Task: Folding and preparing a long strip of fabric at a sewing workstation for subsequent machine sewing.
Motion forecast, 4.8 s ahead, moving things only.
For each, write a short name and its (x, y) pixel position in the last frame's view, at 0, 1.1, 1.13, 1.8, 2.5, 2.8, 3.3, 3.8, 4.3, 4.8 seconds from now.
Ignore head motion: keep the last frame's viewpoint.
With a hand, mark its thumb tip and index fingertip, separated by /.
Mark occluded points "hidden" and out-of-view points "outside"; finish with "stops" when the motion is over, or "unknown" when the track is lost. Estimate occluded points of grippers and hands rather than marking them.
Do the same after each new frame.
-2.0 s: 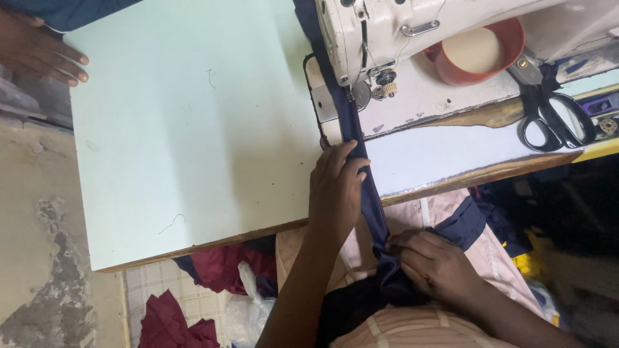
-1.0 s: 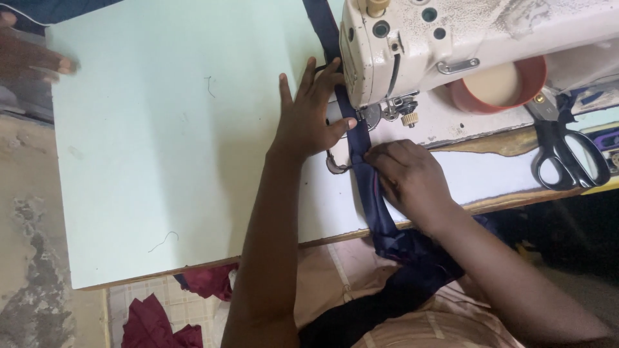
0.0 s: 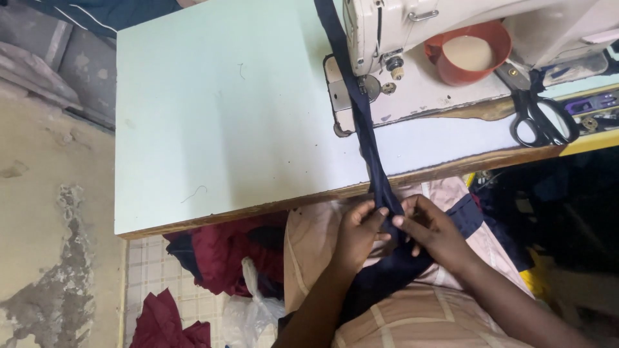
long navy fabric strip with red piping: (380, 184) (383, 171) (382, 169) (375, 165) (369, 144) (367, 137) (366, 145) (376, 185) (389, 194) (383, 183)
left hand: (384, 208)/(381, 202) (372, 145)/(371, 170) (370, 136)/(366, 149) (358, 127)/(368, 117) (356, 96)/(353, 86) (348, 78)/(345, 64) (323, 79)/(320, 60) (391, 211)/(377, 211) (403, 226)/(405, 221) (394, 221)/(399, 218)
right hand: (399, 218)/(403, 214) (412, 220)/(397, 210) (413, 217)/(397, 208) (397, 218)/(385, 208) (386, 167)/(372, 159) (380, 142)/(367, 136) (408, 150)/(417, 141) (389, 219)/(394, 221) (408, 253)/(401, 247) (404, 225)/(392, 207)

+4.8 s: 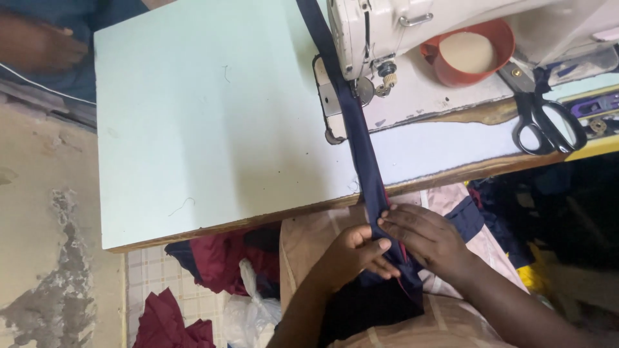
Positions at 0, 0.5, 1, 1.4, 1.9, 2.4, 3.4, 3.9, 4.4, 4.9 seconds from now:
long navy fabric strip with red piping: (373, 193) (367, 173) (366, 168) (363, 171) (361, 162) (358, 156) (385, 197) (379, 194) (373, 189) (367, 178)
left hand: (385, 235)/(390, 230) (358, 129)/(349, 104) (347, 125)/(357, 127) (358, 142)/(359, 122) (361, 128)/(351, 96) (342, 110)/(334, 101) (375, 219)/(373, 224) (395, 245)/(399, 245) (391, 241)/(397, 236) (342, 126)/(368, 116)
right hand: (395, 243)/(382, 223) (392, 231)/(378, 219) (393, 225)/(378, 215) (382, 222)/(369, 212) (377, 195)/(363, 187) (384, 172)/(371, 163) (418, 232)/(414, 229) (413, 255)/(403, 246) (397, 234)/(392, 213) (393, 231)/(376, 221)

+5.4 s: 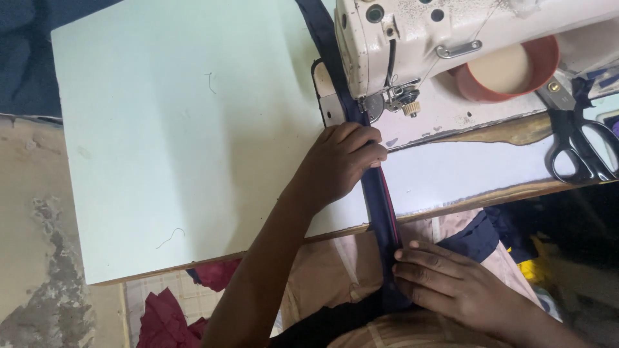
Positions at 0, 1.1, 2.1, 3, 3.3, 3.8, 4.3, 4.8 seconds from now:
long navy fabric strip with red piping: (380, 208) (377, 189) (393, 233) (388, 220) (377, 203) (375, 200) (372, 201) (369, 195)
left hand: (366, 152)/(379, 159) (369, 141)/(360, 127) (411, 289)/(407, 289) (377, 201)/(357, 226) (368, 156)/(351, 124) (359, 142)/(362, 150) (379, 160)/(372, 135) (371, 144)/(366, 118)
right hand: (411, 292)/(398, 284) (404, 252)/(382, 237) (431, 294)/(430, 289) (413, 275)/(409, 264) (410, 278)/(397, 259) (406, 262)/(395, 255) (387, 259)/(379, 251) (392, 245)/(380, 233)

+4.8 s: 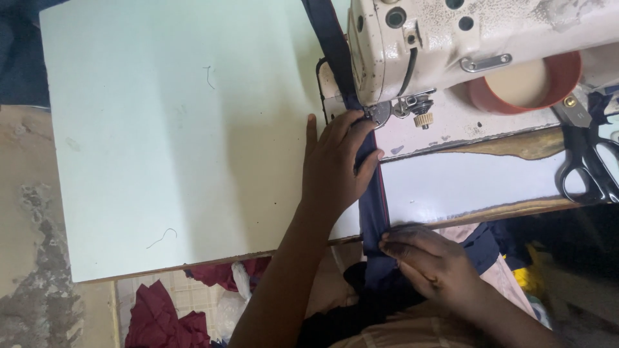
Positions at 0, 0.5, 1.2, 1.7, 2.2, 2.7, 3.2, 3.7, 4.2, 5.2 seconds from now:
long navy fabric strip with red piping: (373, 208) (377, 202) (372, 190) (391, 234) (403, 245) (400, 262) (396, 248) (396, 235) (391, 227) (346, 189)
left hand: (378, 154)/(375, 126) (359, 130)/(375, 131) (375, 133)/(361, 121) (370, 216)/(362, 211) (411, 279)/(407, 268) (415, 287)/(412, 283) (410, 287)/(412, 284) (375, 178)/(355, 145) (381, 197)/(386, 172) (380, 120)/(355, 76)
right hand: (395, 262)/(383, 249) (402, 245)/(387, 236) (388, 217)/(376, 206) (420, 252)/(417, 244) (426, 308)/(428, 302) (438, 318)/(436, 308) (430, 290)/(429, 265) (445, 309)/(422, 287) (413, 289)/(396, 272) (429, 188)/(403, 147)

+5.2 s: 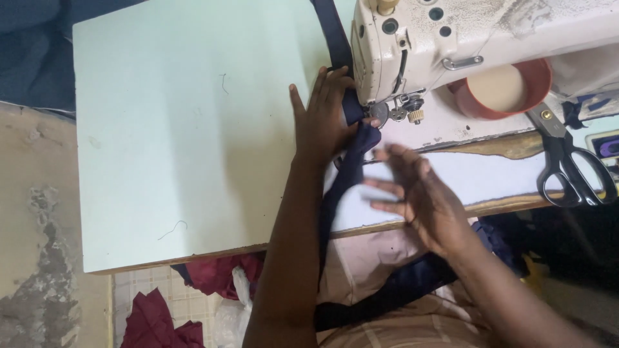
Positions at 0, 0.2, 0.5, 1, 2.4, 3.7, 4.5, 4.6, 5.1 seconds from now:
long navy fabric strip with red piping: (343, 184) (351, 199) (384, 226) (384, 243) (386, 235) (374, 213) (366, 185) (364, 183) (373, 217)
left hand: (374, 123)/(352, 84) (379, 124)/(355, 92) (378, 129)/(352, 95) (343, 217)/(345, 216) (406, 281)/(394, 297) (368, 161)/(374, 165) (371, 127)/(353, 108) (371, 128)/(356, 102) (394, 271)/(375, 271)
right hand: (414, 173)/(393, 143) (348, 242)/(335, 223) (386, 279)/(385, 277) (432, 275)/(430, 275) (416, 302)/(406, 285) (399, 288)/(385, 275) (391, 224)/(375, 212) (393, 219)/(374, 206) (392, 266)/(395, 258)

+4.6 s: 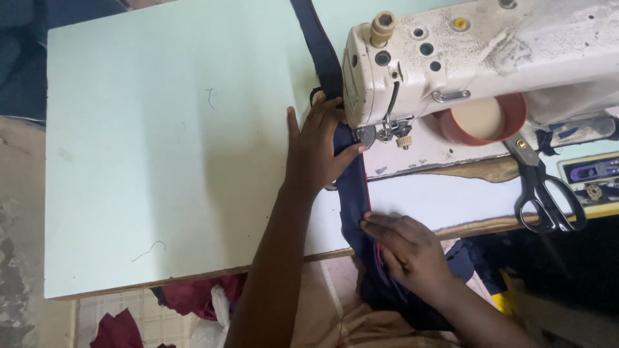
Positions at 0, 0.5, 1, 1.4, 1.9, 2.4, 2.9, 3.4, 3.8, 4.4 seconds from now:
long navy fabric strip with red piping: (355, 205) (363, 238) (374, 269) (372, 256) (374, 259) (374, 260) (372, 247) (372, 242) (367, 237) (362, 207)
black-handled scissors: (538, 188) (538, 188) (538, 188) (546, 194) (540, 164) stops
left hand: (362, 149)/(348, 124) (384, 294)/(364, 294) outside/(412, 322) (401, 336)/(396, 325) (406, 346)/(401, 346) (382, 290)/(397, 302) (371, 219)/(345, 170) (368, 189)/(368, 188) (376, 217)/(369, 175) (365, 156)/(346, 107)
right hand: (384, 242)/(365, 229) (381, 289)/(384, 279) outside/(377, 331) (499, 272)/(492, 250) (501, 250)/(510, 232) (404, 342)/(389, 319) (397, 319)/(380, 302) (400, 331)/(383, 305) (385, 307)/(372, 296) (387, 242)/(367, 229)

